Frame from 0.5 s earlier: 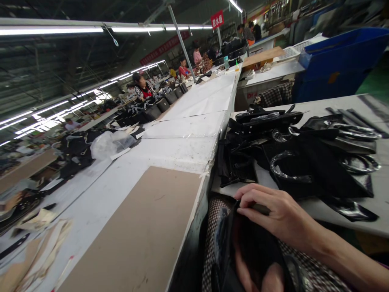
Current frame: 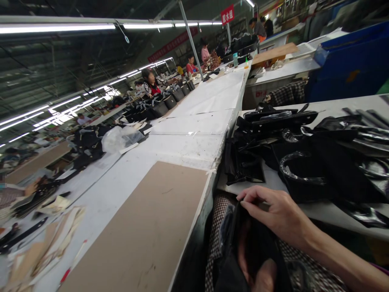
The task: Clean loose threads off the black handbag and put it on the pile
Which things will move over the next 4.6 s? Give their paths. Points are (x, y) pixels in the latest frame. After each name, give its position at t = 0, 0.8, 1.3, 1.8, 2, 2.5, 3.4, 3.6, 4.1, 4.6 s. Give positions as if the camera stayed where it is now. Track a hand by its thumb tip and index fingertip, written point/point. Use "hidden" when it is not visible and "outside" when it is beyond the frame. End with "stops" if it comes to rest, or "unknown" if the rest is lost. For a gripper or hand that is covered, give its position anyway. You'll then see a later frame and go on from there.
black handbag: (250, 255) (244, 287) (244, 278) (253, 275) (251, 278) (239, 273) (249, 266) (252, 264) (254, 263) (244, 263)
right hand: (245, 202)/(248, 210) (236, 207)/(235, 212) (234, 209)/(234, 215) (243, 217)/(243, 223) (240, 215)/(240, 221) (239, 213)/(240, 217) (249, 228)/(247, 236) (245, 227)/(249, 235) (245, 220)/(249, 227) (239, 198)/(250, 202)

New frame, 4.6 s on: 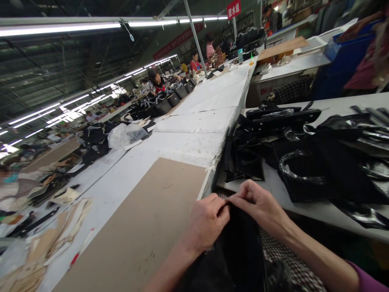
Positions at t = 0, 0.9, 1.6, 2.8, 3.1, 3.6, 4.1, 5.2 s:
black handbag: (234, 253) (241, 269) (243, 272) (248, 267) (245, 260) (247, 259) (246, 266) (236, 250)
left hand: (224, 205)/(224, 216) (236, 229)/(240, 225) (253, 226)/(246, 227) (251, 225)/(245, 230) (244, 225)/(245, 229) (242, 220)/(242, 227) (242, 232)/(243, 214) (218, 221)/(224, 215)
right hand: (233, 193)/(243, 197) (274, 274)/(255, 237) (276, 283)/(256, 234) (259, 238)/(239, 215) (260, 240)/(241, 217) (259, 235)/(240, 215) (246, 236)/(238, 222) (241, 221)/(236, 210)

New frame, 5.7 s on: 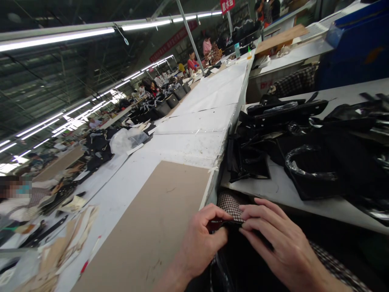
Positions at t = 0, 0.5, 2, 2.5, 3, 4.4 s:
black handbag: (243, 264) (249, 268) hidden hidden (257, 238) (255, 254)
left hand: (226, 230)/(233, 224) (235, 235)/(241, 235) unknown
right hand: (249, 226)/(245, 232) (252, 228)/(259, 240) unknown

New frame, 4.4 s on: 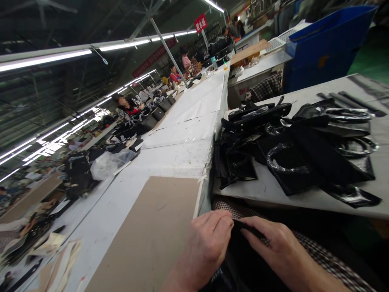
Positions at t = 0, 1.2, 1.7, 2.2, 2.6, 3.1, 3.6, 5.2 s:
black handbag: (244, 264) (246, 272) (241, 271) (234, 276) (238, 278) outside outside outside
left hand: (230, 227)/(236, 227) (228, 226)/(227, 222) (214, 229)/(221, 225) (216, 236)/(221, 229) (220, 237)/(224, 232) (209, 258)/(208, 252) outside/(214, 283) (221, 262)/(222, 250)
right hand: (246, 232)/(236, 227) (246, 234)/(231, 227) (232, 236)/(224, 223) (230, 233)/(220, 237) (233, 238)/(218, 232) (235, 260)/(219, 247) outside/(219, 288) (239, 259)/(223, 252)

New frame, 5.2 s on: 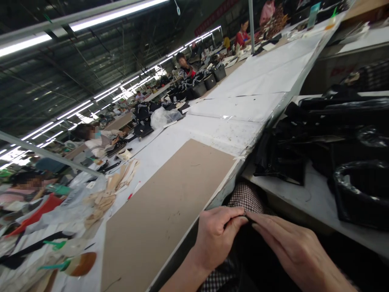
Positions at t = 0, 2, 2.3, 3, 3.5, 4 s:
black handbag: (255, 261) hidden hidden (247, 231) (263, 251) (257, 246)
right hand: (264, 228)/(249, 215) (304, 196)/(288, 199) unknown

